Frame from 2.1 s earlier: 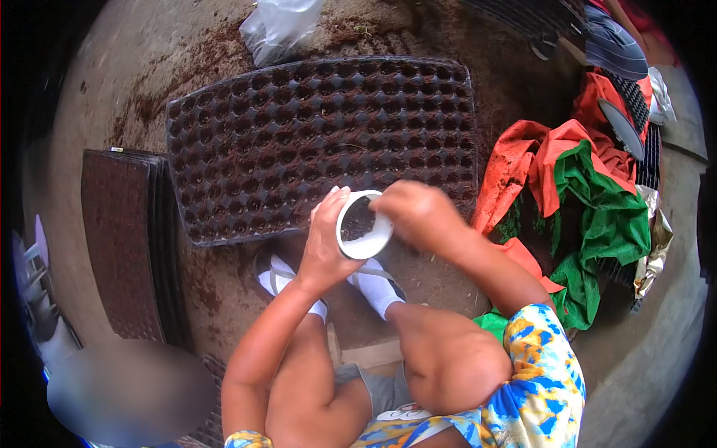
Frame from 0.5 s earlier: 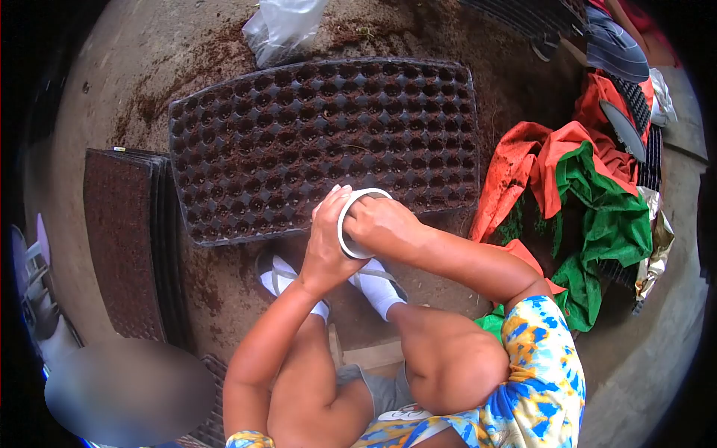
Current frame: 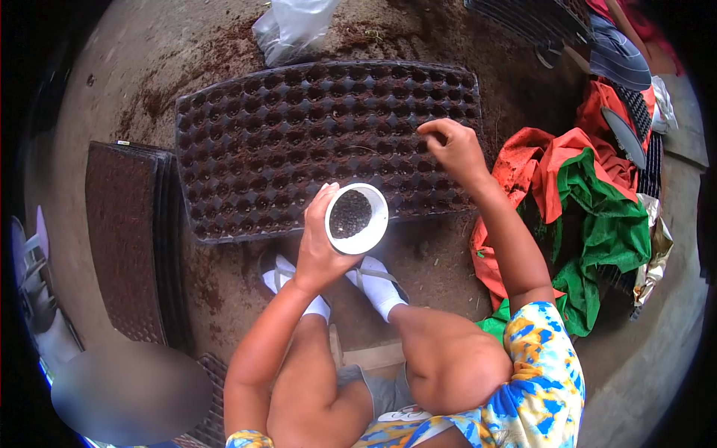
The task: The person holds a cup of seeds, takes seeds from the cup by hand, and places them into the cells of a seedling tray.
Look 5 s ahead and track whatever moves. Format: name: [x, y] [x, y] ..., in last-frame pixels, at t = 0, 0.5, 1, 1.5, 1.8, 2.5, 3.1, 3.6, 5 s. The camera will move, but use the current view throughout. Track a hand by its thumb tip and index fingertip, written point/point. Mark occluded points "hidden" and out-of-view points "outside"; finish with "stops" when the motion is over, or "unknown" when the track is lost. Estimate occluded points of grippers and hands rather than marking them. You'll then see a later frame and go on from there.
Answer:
right hand: [428, 136]/[422, 126] [428, 120]/[427, 113] [357, 234]/[345, 220] [426, 109]/[424, 104] [426, 109]/[423, 104] [429, 110]/[425, 102] [371, 224]/[363, 215] [409, 112]/[403, 107] [426, 93]/[423, 87]

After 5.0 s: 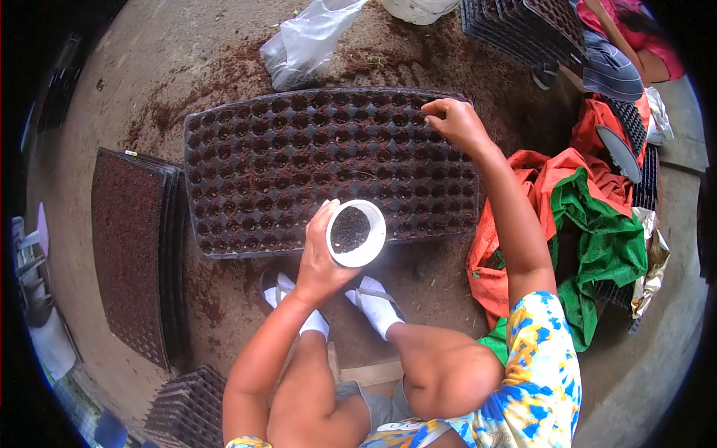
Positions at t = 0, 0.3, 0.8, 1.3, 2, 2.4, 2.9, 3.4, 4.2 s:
white plastic seed cup: [356, 233] [367, 234] [360, 229] [343, 233] [348, 234] [348, 235] [347, 235] [347, 235] [368, 241]
left hand: [367, 258]/[335, 207] [377, 258]/[354, 207] [373, 257]/[343, 203] [356, 256]/[318, 206] stops
right hand: [425, 121]/[422, 115] [369, 244]/[360, 230] [358, 246]/[354, 237] [446, 111]/[446, 111] [435, 100]/[438, 99] [434, 99]/[437, 100] [435, 99]/[437, 98] [437, 106]/[436, 100] [361, 248]/[356, 237]

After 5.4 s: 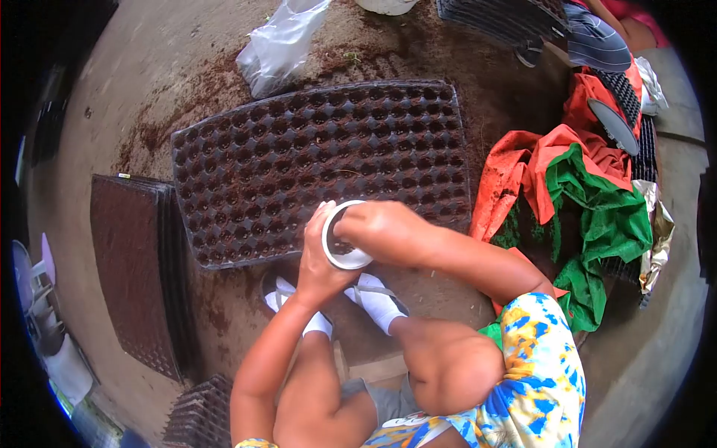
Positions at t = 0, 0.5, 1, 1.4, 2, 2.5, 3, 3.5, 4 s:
white plastic seed cup: [350, 235] [338, 239] [341, 239] [342, 239] [341, 240] [343, 241] [357, 243] [371, 245] [351, 242]
left hand: [367, 261]/[328, 208] [356, 262]/[312, 213] stops
right hand: [353, 239]/[345, 233] [425, 126]/[424, 121] [427, 128]/[423, 121] [423, 112]/[418, 105] [427, 126]/[420, 119] [427, 149]/[422, 140] [431, 148]/[426, 142] [363, 250]/[362, 241] [430, 164]/[430, 159]

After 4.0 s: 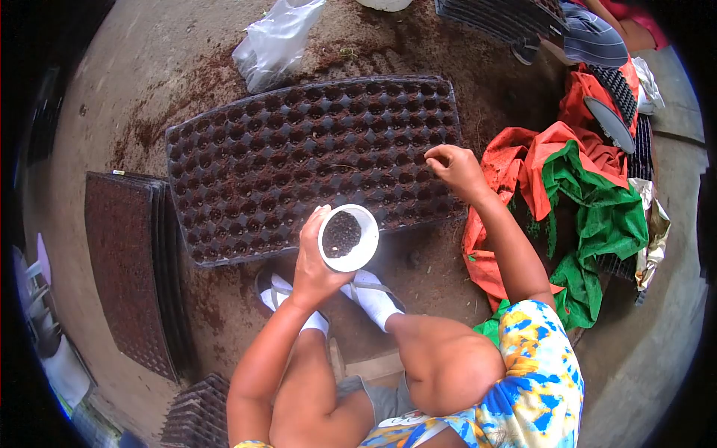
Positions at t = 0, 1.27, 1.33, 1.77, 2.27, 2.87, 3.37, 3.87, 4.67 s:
white plastic seed cup: [348, 237] [357, 240] [357, 242] [357, 242] [356, 242] [368, 245] [377, 254] [358, 247] [371, 247]
left hand: [360, 262]/[325, 211] [367, 264]/[334, 215] [367, 265]/[334, 215] [368, 265]/[335, 216] [367, 266]/[335, 217] [374, 267]/[352, 219] [382, 275]/[364, 227] [369, 271]/[336, 220] [377, 270]/[355, 221]
right hand: [428, 160]/[428, 154] [430, 178]/[429, 173] [431, 179]/[429, 173] [429, 183]/[427, 174] [430, 181]/[429, 173] [409, 233]/[404, 225] [378, 265]/[368, 256] [432, 221]/[431, 214] [440, 219]/[442, 214]

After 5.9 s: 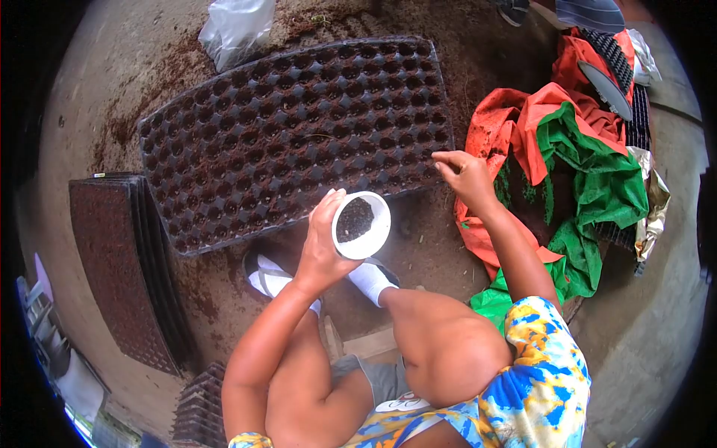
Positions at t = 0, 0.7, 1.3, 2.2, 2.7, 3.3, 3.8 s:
white plastic seed cup: [361, 225] [362, 223] [361, 225] [360, 226] [357, 226] [335, 235] [322, 246]
left hand: [367, 248]/[342, 197] [368, 246]/[343, 195] [368, 248]/[341, 196] [367, 248]/[341, 198] [364, 247]/[333, 199] [351, 254]/[305, 211] [341, 266]/[288, 224]
right hand: [435, 167]/[432, 158] [417, 177]/[419, 171] [430, 146]/[434, 142] [429, 156]/[430, 154] stops

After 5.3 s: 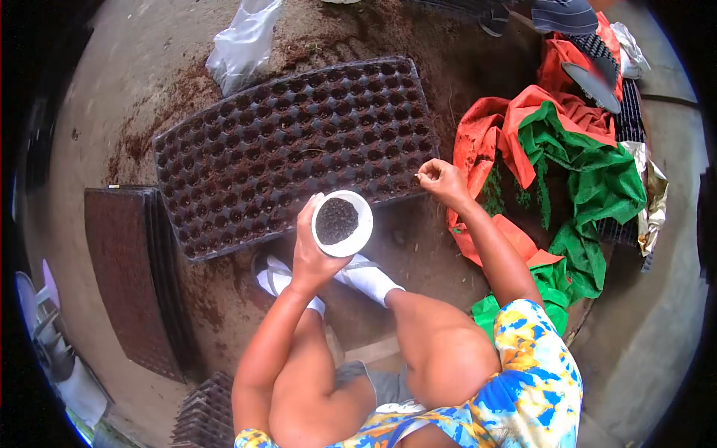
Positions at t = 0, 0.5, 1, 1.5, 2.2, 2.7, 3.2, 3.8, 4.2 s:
white plastic seed cup: [342, 224] [358, 214] [385, 220] [372, 218] [379, 210] [372, 209] [370, 210] [379, 199] [367, 196]
left hand: [356, 246]/[314, 198] [370, 237]/[334, 188] [390, 243]/[374, 193] [379, 241]/[356, 192] [381, 235]/[364, 183] [379, 235]/[354, 184] [377, 234]/[350, 184] [387, 225]/[365, 171] [378, 221]/[345, 171]
right hand: [419, 175]/[421, 173] [435, 191]/[434, 185] [377, 230]/[369, 214] [410, 179]/[410, 175] [392, 187]/[387, 179] [412, 131]/[409, 125] [409, 125]/[408, 117] [369, 210]/[365, 203] [404, 115]/[402, 112]

